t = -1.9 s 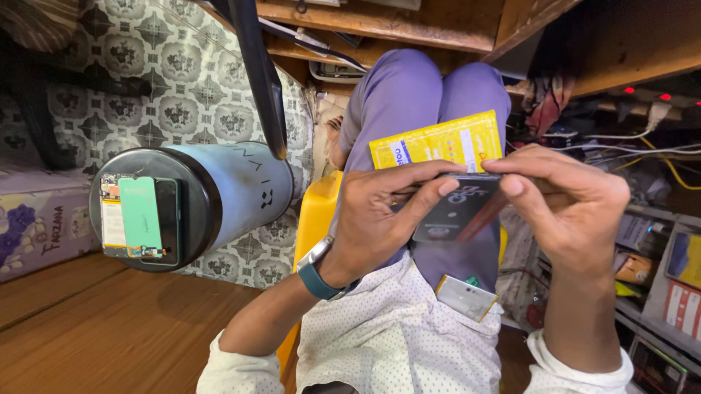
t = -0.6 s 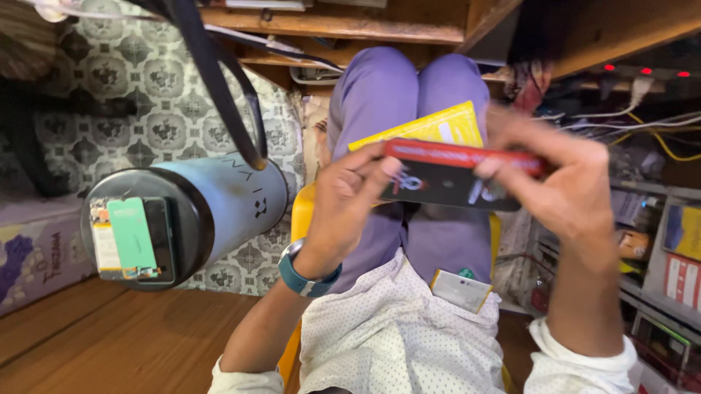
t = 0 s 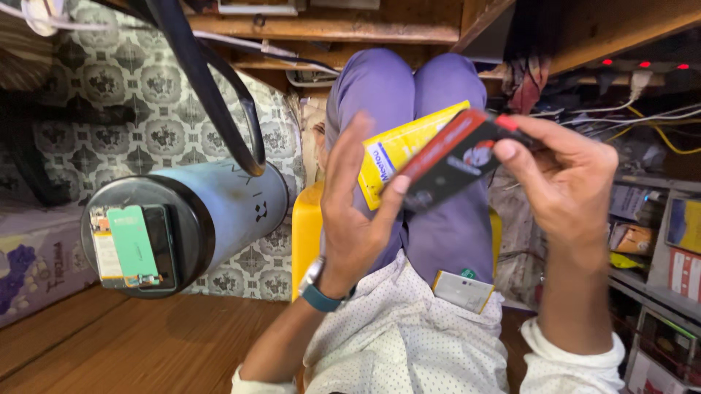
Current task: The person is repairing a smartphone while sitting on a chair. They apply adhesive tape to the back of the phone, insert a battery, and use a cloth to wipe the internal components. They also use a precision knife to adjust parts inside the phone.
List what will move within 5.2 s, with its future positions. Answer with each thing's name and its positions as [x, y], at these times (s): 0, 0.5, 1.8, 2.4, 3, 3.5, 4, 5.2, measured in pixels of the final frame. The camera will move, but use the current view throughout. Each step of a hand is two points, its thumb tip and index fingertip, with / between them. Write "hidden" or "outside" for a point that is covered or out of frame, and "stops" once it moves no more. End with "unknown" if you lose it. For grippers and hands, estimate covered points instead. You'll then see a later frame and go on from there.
open smartphone with black and red screen film: [458, 160] [434, 190] [446, 191] [448, 172] [459, 131] [443, 132] [416, 114] [417, 129]
yellow plastic packet: [411, 151] [411, 151] [411, 151] [411, 151] [411, 151] [362, 132] [367, 124] [372, 138]
left hand: [396, 174]/[374, 136] [404, 156]/[416, 140] [412, 198]/[418, 174] [403, 177]/[409, 160] [409, 197]/[377, 153] [389, 96]/[379, 62] [382, 66]/[374, 27] [443, 252]/[450, 230]
right hand: [502, 143]/[504, 118] [454, 148]/[448, 127] [470, 192]/[478, 168] [491, 153]/[494, 133] [510, 144]/[507, 107] [480, 152]/[487, 110] [437, 145]/[449, 107] [521, 164]/[541, 135]

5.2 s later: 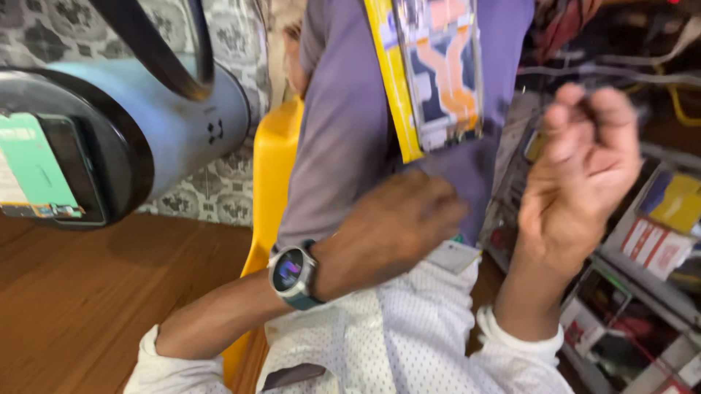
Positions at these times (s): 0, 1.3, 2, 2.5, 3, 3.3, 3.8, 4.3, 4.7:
silver phone battery with green sticker: [455, 257] [440, 151] [437, 155] [422, 136] [413, 125] [411, 136] [433, 116] [434, 121] [435, 141]
left hand: [444, 231]/[458, 209] [416, 171]/[409, 149] [394, 155]/[416, 134] [376, 140]/[397, 128] [378, 149]/[376, 137] [379, 140]/[378, 120] [403, 166]/[409, 135] [404, 166]/[411, 146] [398, 157]/[403, 131]
right hand: [559, 136]/[597, 101] [435, 176]/[449, 143] [455, 147]/[457, 117] [451, 155]/[454, 124] [426, 153]/[416, 132] [445, 141]/[431, 139] [456, 152]/[446, 134] [448, 151]/[447, 129] [482, 140]/[474, 109]

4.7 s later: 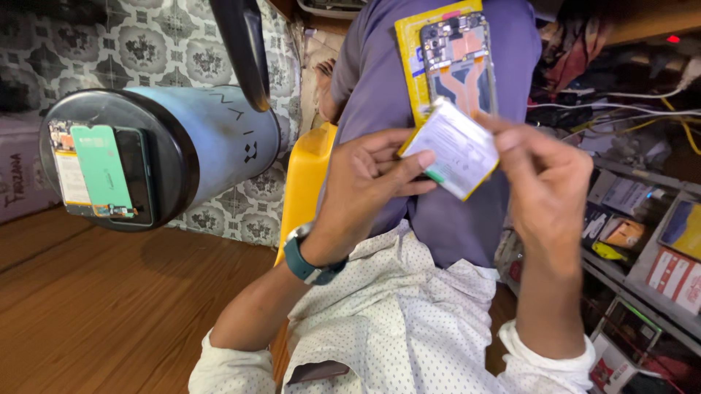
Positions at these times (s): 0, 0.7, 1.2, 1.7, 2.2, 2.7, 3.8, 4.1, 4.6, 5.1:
silver phone battery with green sticker: [453, 150] [448, 164] [444, 170] [453, 166] [470, 159] [472, 160] [450, 157] [452, 145] [451, 134] [538, 98]
left hand: [422, 154]/[426, 135] [426, 155]/[431, 143] [429, 160]/[425, 151] [425, 156]/[432, 151] [429, 156]/[435, 159] [432, 163]/[436, 166] [437, 160]/[435, 146] [435, 150]/[434, 138] [435, 140]/[434, 126] [436, 138]/[442, 88]
right hand: [496, 142]/[489, 117] [477, 150]/[474, 122] [462, 160]/[468, 139] [485, 154]/[483, 132] [497, 128]/[483, 123] [494, 126]/[482, 124] [465, 155]/[470, 135] [472, 151]/[476, 136] [471, 153]/[474, 129] [547, 113]/[573, 86]

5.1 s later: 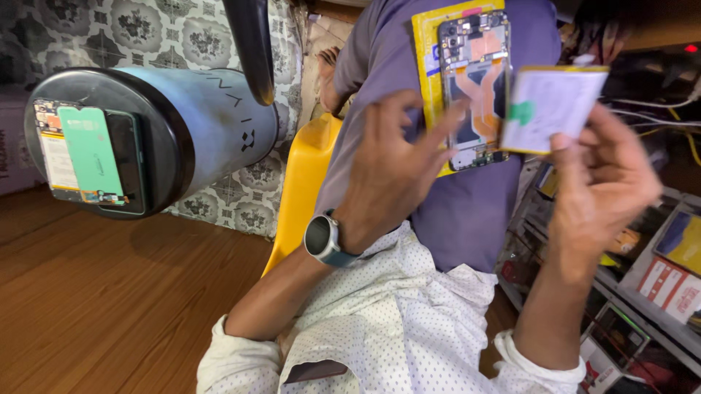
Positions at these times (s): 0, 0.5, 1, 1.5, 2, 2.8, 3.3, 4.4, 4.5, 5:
open smartphone with black and red screen film: [475, 90] [475, 90] [475, 90] [475, 90] [475, 90] [475, 90] [475, 90] [483, 114] [491, 132] [497, 147]
yellow plastic packet: [433, 85] [433, 85] [433, 85] [433, 85] [433, 85] [433, 85] [433, 85] [446, 111] [448, 123] [459, 135]
silver phone battery with green sticker: [553, 109] [479, 109] [478, 105] [476, 107] [476, 106] [480, 112] [479, 106] [485, 128] [488, 147] [491, 162]
left hand: [447, 147]/[458, 96] [445, 164]/[449, 120] [444, 165]/[450, 122] [449, 160]/[445, 122] [455, 153]/[440, 118] [459, 155]/[440, 119] [460, 155]/[441, 129] [468, 135]/[455, 86] [469, 153]/[466, 103] [469, 165]/[466, 121]
right hand: [561, 126]/[589, 101] [494, 128]/[519, 101] [526, 121]/[530, 94] [508, 119]/[521, 105] [510, 118]/[520, 103] [513, 114]/[520, 101] [516, 113]/[518, 104] [513, 118]/[527, 88] [530, 129]/[543, 95] [522, 126]/[521, 115]

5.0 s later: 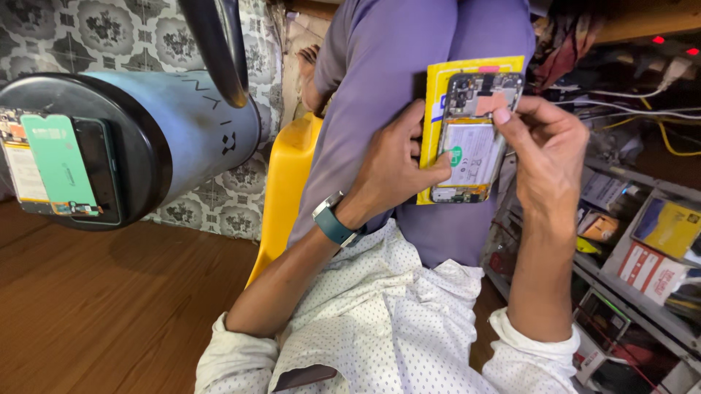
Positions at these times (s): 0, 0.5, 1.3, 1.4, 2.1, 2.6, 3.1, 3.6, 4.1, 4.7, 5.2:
open smartphone with black and red screen film: [476, 138] [474, 135] [471, 134] [472, 135] [474, 135] [475, 135] [475, 136] [471, 133] [440, 97] [431, 97] [431, 97]
yellow plastic packet: [438, 127] [433, 127] [433, 128] [433, 129] [435, 128] [435, 128] [436, 129] [434, 122] [489, 51] [435, 65] [435, 65]
silver phone battery with green sticker: [471, 153] [470, 149] [465, 150] [464, 151] [467, 151] [465, 151] [465, 152] [467, 149] [439, 102] [424, 99] [424, 99]
stained red cloth rag: [562, 49] [562, 49] [562, 49] [562, 49] [562, 49] [562, 49] [562, 49] [562, 49] [563, 55] [620, 137] [542, 144]
left hand: [450, 158]/[445, 113] [453, 152]/[448, 103] [447, 153]/[442, 103] [447, 155]/[442, 106] [447, 154]/[442, 101] [447, 153]/[440, 105] [447, 154]/[440, 107] [448, 145]/[440, 90] [450, 62]/[491, 19] [585, 166]/[568, 148] [536, 164]/[516, 164]
right hand: [500, 116]/[499, 105] [501, 111]/[499, 98] [468, 109]/[486, 100] [462, 108]/[485, 99] [472, 106]/[486, 98] [469, 105]/[485, 98] [474, 106]/[486, 99] [510, 79]/[511, 74] outside outside unknown

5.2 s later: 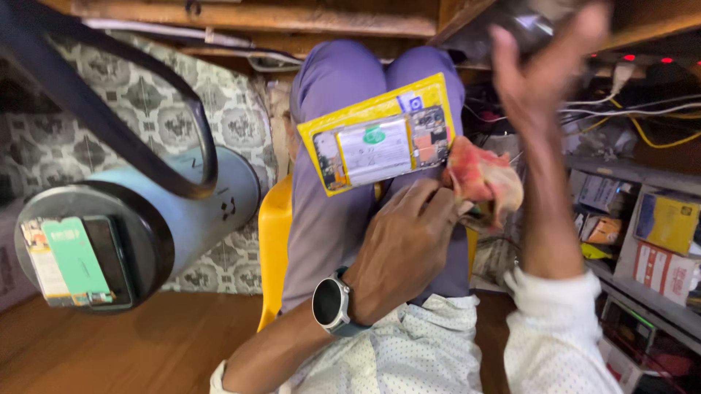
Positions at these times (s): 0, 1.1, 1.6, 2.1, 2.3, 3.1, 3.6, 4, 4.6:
stained red cloth rag: [482, 181] [467, 202] [450, 212] [441, 200] [441, 209] [384, 218] stops
clear spray bottle with white nozzle: hidden [504, 248] [559, 139] hidden hidden hidden hidden hidden hidden
left hand: [466, 208]/[454, 208] [455, 199]/[468, 172] [443, 217]/[449, 187] [429, 203]/[435, 174] [430, 208]/[440, 181] [373, 177]/[383, 137] [368, 166]/[382, 135] [370, 165]/[388, 132] [371, 167]/[392, 133]

